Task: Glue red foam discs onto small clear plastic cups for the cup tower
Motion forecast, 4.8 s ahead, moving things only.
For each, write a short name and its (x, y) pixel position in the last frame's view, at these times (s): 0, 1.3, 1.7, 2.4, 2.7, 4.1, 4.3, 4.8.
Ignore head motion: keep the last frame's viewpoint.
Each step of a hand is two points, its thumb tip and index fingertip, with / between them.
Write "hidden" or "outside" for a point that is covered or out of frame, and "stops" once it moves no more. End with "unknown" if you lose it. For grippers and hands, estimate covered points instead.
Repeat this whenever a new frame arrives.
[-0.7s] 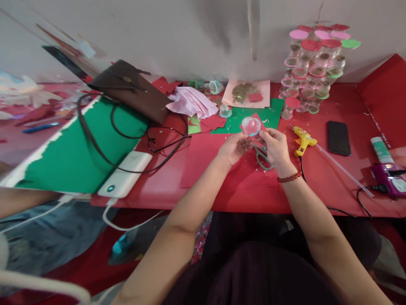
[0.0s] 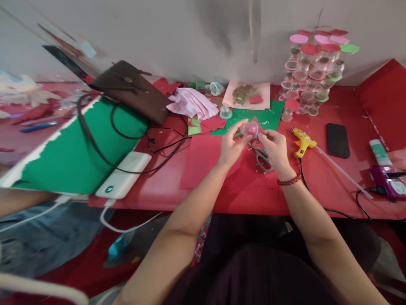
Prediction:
small clear plastic cup: (250, 130) (249, 132) (249, 131) (250, 133) (245, 131) (249, 135) (250, 136) (239, 129)
left hand: (254, 135)/(248, 121) (254, 136)/(248, 124) (252, 135)/(246, 122) (252, 134)/(249, 128) (250, 131)/(242, 127) (247, 130)/(247, 131) (246, 130)/(246, 131) (232, 123)/(238, 126)
right hand: (258, 135)/(257, 138) (258, 137)/(257, 142) (258, 135)/(256, 138) (256, 133)/(257, 139) (253, 135)/(250, 135) (255, 136)/(254, 140) (259, 135)/(258, 137) (266, 131)/(265, 133)

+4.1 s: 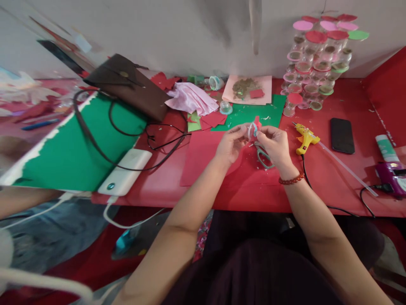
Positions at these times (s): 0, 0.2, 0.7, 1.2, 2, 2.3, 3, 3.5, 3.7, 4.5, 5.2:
small clear plastic cup: (250, 131) (251, 132) (240, 125) (235, 122) (238, 123) (242, 127) (246, 130) (235, 121) (236, 122) (240, 124) (253, 137)
left hand: (248, 126)/(248, 127) (247, 126)/(247, 126) (232, 119)/(239, 121) (226, 115)/(234, 119) (228, 117)/(235, 117) (232, 119)/(240, 118) (239, 122)/(242, 122) (225, 116)/(231, 112) (227, 117)/(234, 113) (233, 119)/(239, 120) (248, 126)/(251, 129)
right hand: (256, 132)/(255, 136) (260, 130)/(259, 133) (267, 126)/(266, 129) (268, 126)/(267, 127) (268, 124)/(266, 124) (266, 124)/(264, 124) (261, 130)/(261, 130) (274, 122)/(275, 120) unknown

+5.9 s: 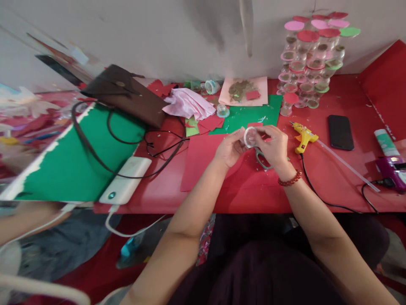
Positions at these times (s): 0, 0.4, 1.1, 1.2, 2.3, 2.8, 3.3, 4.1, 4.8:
left hand: (245, 127)/(246, 131) (248, 131)/(245, 135) (251, 136)/(245, 125) (251, 137)/(245, 124) (250, 136)/(253, 128) (249, 135)/(253, 129) (250, 136)/(253, 129) (254, 141)/(251, 129) (253, 140)/(250, 130)

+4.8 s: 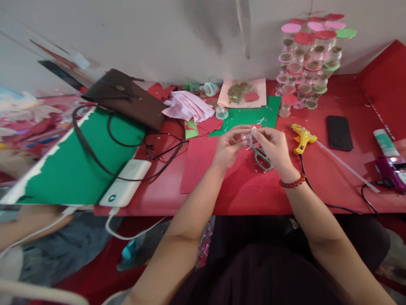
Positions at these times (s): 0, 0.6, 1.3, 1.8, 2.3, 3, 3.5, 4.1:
left hand: (250, 142)/(248, 132) (245, 135)/(244, 128) (245, 134)/(243, 127) (246, 136)/(244, 127) (245, 134)/(244, 127) (246, 134)/(243, 128) (247, 136)/(246, 131) (242, 131)/(244, 133)
right hand: (251, 130)/(251, 141) (261, 127)/(261, 134) (251, 133)/(250, 136) (248, 138)/(247, 144) (248, 137)/(245, 140) (247, 139)/(246, 144) (251, 136)/(250, 139) (260, 128)/(258, 132)

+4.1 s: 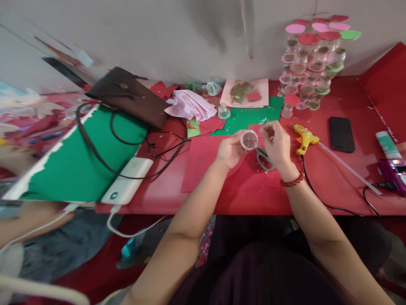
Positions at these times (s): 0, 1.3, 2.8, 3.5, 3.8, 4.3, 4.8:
left hand: (244, 131)/(246, 133) (257, 138)/(256, 137) (257, 137)/(254, 137) (257, 138)/(254, 137) (255, 136)/(253, 137) (251, 134)/(250, 134) (245, 128)/(246, 125)
right hand: (262, 128)/(261, 132) (259, 139)/(254, 138) (258, 139)/(255, 139) (260, 141)/(256, 139) (258, 143)/(254, 141) (260, 138)/(253, 140) (246, 142)/(246, 119)

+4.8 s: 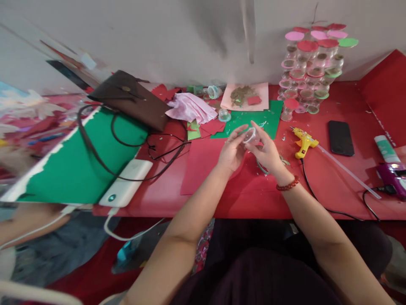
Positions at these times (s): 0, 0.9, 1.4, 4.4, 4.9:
left hand: (246, 132)/(246, 128) (252, 142)/(249, 143) (251, 146)/(250, 146) (255, 142)/(257, 147) (258, 136)/(263, 138)
right hand: (246, 145)/(247, 123) (244, 141)/(242, 135) (246, 141)/(243, 138) unknown

